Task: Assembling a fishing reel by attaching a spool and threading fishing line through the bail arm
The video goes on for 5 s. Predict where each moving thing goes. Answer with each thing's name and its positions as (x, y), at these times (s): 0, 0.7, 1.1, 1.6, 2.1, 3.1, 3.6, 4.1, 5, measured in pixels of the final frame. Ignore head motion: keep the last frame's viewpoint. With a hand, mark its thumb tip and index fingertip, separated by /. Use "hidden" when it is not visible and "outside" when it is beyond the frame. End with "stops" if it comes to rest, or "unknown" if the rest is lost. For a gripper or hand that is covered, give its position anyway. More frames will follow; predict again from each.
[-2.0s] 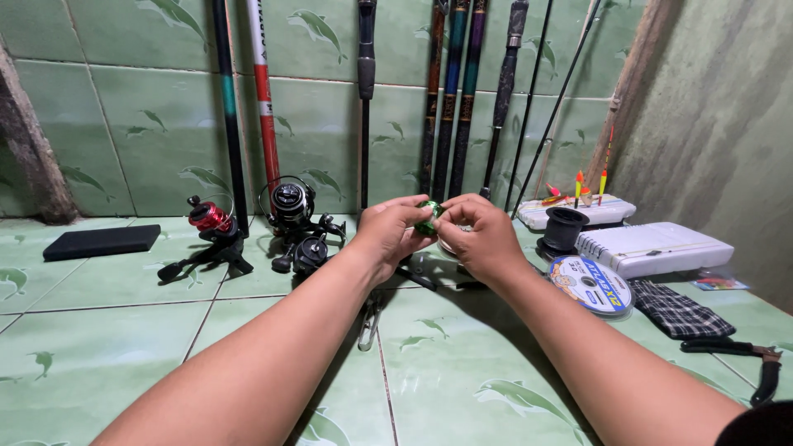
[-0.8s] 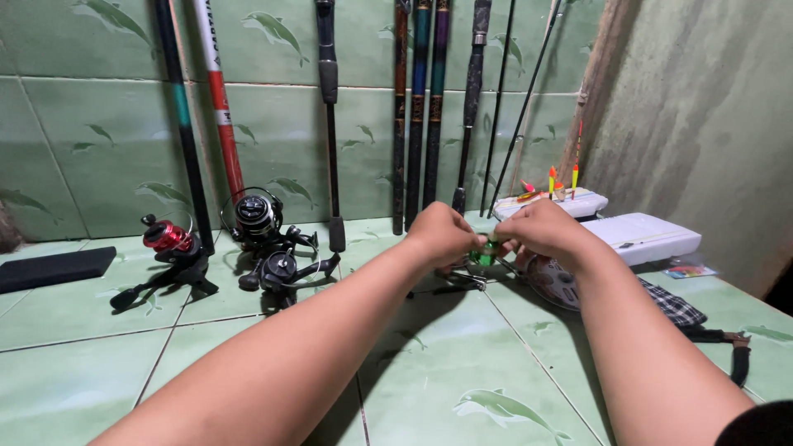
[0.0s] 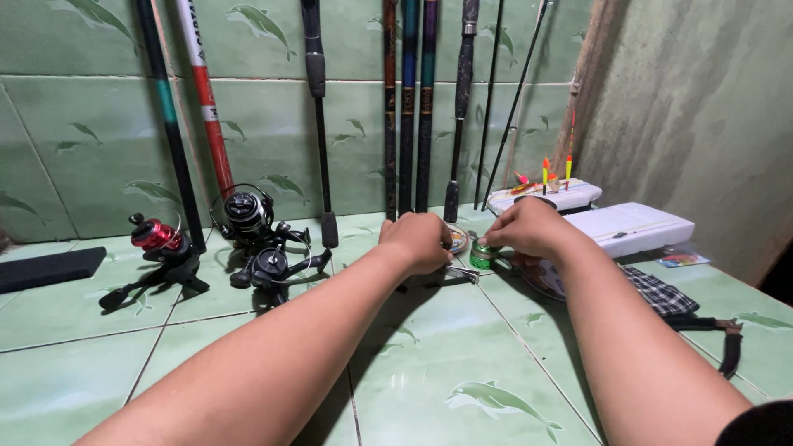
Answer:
metal nail clipper: (461, 274) (461, 274) (467, 275) (473, 276) (432, 231) (405, 215) (389, 194) (415, 221) (581, 263)
left hand: (449, 255)/(449, 248) (458, 256)/(456, 258) (523, 290)/(502, 278) (459, 259)/(463, 253) (425, 229)/(422, 230) (390, 232)/(404, 248) (397, 201)/(404, 204) (411, 209)/(421, 214) (564, 268)/(557, 266)
right hand: (492, 243)/(492, 242) (517, 233)/(520, 234) (564, 255)/(577, 252) (488, 268)/(495, 270) (444, 225)/(447, 205) (441, 221)/(445, 223) (414, 216)/(397, 201) (427, 205)/(439, 174) (598, 269)/(593, 258)

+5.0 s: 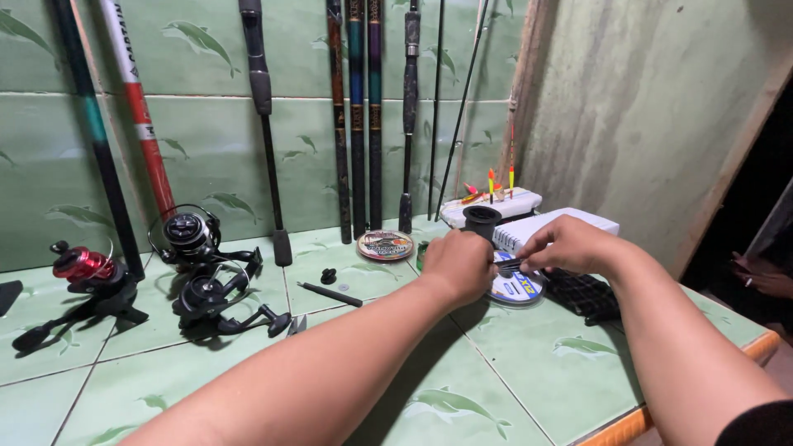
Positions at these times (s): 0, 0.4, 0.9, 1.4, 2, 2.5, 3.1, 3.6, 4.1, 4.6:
metal nail clipper: (508, 264) (488, 267) stops
small black drag knob: (328, 275) (328, 275) (328, 275) (328, 275) (328, 275) (328, 275) (328, 275) (363, 248) (400, 219) (424, 240)
left hand: (493, 270)/(487, 269) (406, 242)/(403, 243) (326, 284)/(326, 279) (373, 236)/(364, 243) (418, 241)/(420, 238) (399, 238)/(404, 237) (339, 232)/(348, 235) (318, 276)/(303, 277) (396, 217)/(400, 212) (423, 246)/(424, 236)
right hand: (526, 269)/(521, 259) (451, 227)/(445, 220) (335, 288)/(339, 283) (379, 236)/(379, 238) (439, 235)/(438, 231) (430, 241)/(428, 233) (404, 227)/(400, 219) (328, 280)/(326, 274) (408, 218)/(413, 213) (432, 248)/(432, 236)

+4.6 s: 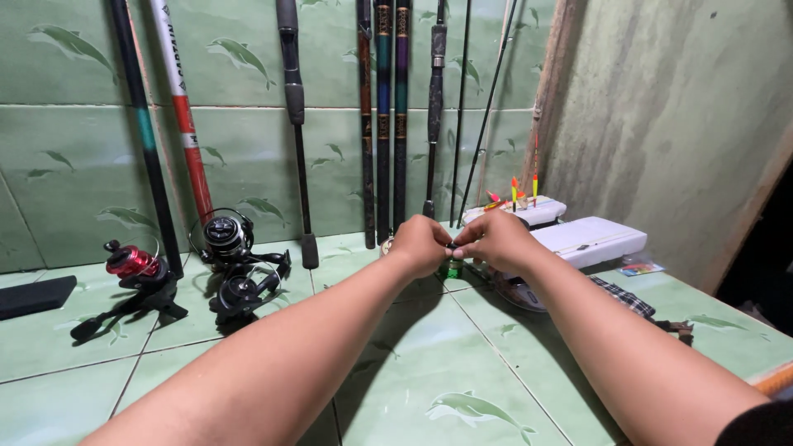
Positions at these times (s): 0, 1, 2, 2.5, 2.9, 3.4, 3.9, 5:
silver thread snips: (305, 358) (305, 358) (305, 358) (323, 346) (361, 294) hidden hidden hidden
thin black screwdriver: (342, 296) (326, 286) hidden hidden (389, 289) stops
left hand: (449, 255)/(450, 244) (238, 227)/(245, 223) (241, 259)/(236, 290) (246, 256)/(238, 275) (325, 276)/(314, 281) (373, 283)/(358, 272) (394, 253)/(385, 259) (455, 272)/(449, 254)
right hand: (458, 256)/(458, 244) (338, 284)/(349, 285) (376, 268)/(381, 272) (329, 323)/(333, 315) (359, 279)/(358, 271) (374, 253)/(371, 249) (446, 218)/(441, 214) (470, 268)/(468, 263)

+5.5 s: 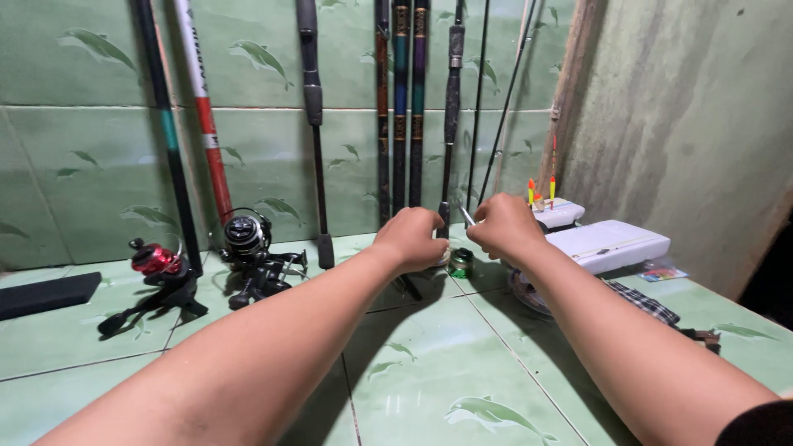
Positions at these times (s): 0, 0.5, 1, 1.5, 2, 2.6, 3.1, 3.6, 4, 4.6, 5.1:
black spinning reel body: (264, 282) (264, 282) (275, 301) (321, 275) (329, 258) (323, 251) (325, 252) (323, 267) (314, 271) (299, 257) (294, 248)
small silver wrench: (467, 217) (375, 202) (294, 261) (346, 243) (359, 243) (354, 239) (355, 242) (341, 228) (338, 234) (333, 246) (328, 256)
left hand: (444, 245)/(439, 230) (326, 198)/(334, 200) (273, 253)/(266, 270) (325, 227)/(320, 244) (326, 248)/(305, 234) (330, 258)/(311, 238) (323, 273)/(311, 231) (298, 252)/(322, 260) (323, 271)/(332, 263) (311, 258)/(315, 247) (312, 256)/(307, 236)
right hand: (476, 236)/(476, 230) (390, 225)/(386, 239) (304, 272)/(312, 292) (366, 265)/(371, 267) (372, 252)/(372, 255) (363, 251)/(356, 252) (365, 248)/(351, 230) (358, 243)/(346, 224) (343, 241)/(329, 219) (372, 217)/(370, 229) (345, 254)/(346, 266)

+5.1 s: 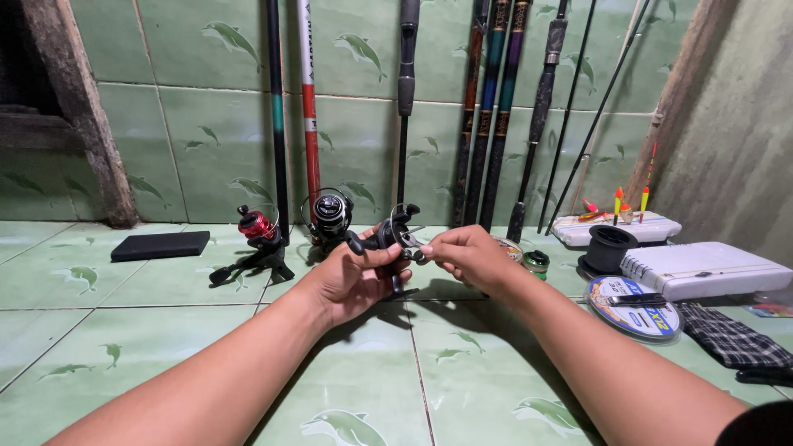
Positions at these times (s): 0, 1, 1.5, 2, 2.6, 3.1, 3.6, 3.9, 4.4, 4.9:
black spinning reel body: (392, 239) (393, 243) (394, 244) (387, 236) (384, 230) (390, 241) (388, 243) (375, 231) (377, 232) (385, 240)
small silver wrench: (415, 250) (412, 246) (412, 246) (404, 244) (406, 243) (411, 249) (410, 247) (398, 243) (407, 241) (409, 237)
left hand: (399, 248)/(394, 228) (398, 252)/(401, 236) (397, 252)/(403, 227) (395, 249)/(398, 221) (395, 239)/(391, 213) (398, 251)/(401, 225) (395, 243)/(398, 226) (387, 237)/(379, 212) (386, 234)/(378, 209) (390, 240)/(391, 224)
right hand: (428, 250)/(428, 262) (423, 253)/(428, 258) (422, 253)/(428, 257) (413, 247)/(418, 264) (410, 243)/(423, 258) (419, 251)/(422, 264) (418, 248)/(419, 265) (396, 239)/(397, 270) (419, 244)/(420, 266) (415, 248)/(412, 224)

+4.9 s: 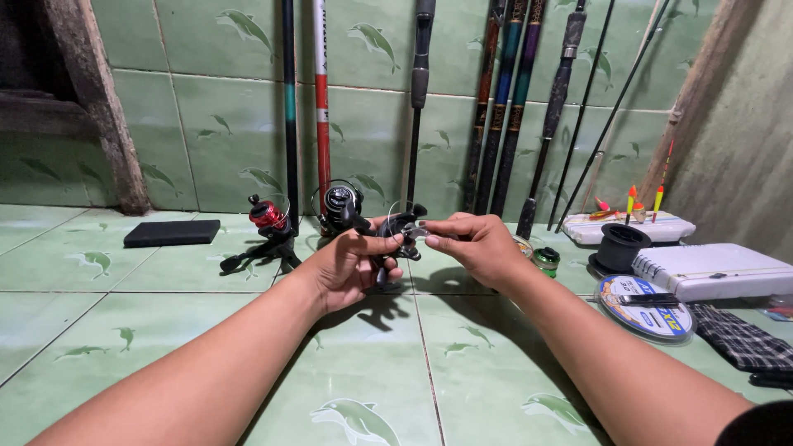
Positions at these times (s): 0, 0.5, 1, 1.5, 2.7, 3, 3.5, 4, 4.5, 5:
small silver wrench: (419, 232) (421, 240) (407, 237) (416, 237) (419, 245) (411, 242) (423, 244) (413, 249) (424, 248) (419, 244)
left hand: (401, 235)/(401, 218) (403, 246)/(406, 235) (395, 226)/(388, 210) (399, 238)/(399, 223) (408, 243)/(404, 223) (402, 231)/(395, 213) (411, 249)/(407, 230) (403, 236)/(397, 219) (411, 248)/(406, 237) (403, 232)/(395, 221)
right hand: (425, 243)/(423, 219) (431, 253)/(423, 240) (415, 248)/(405, 243) (429, 245)/(422, 238) (432, 246)/(428, 261) (418, 246)/(413, 265) (432, 248)/(432, 266) (425, 251)/(427, 273) (432, 250)/(432, 264) (429, 247)/(430, 267)

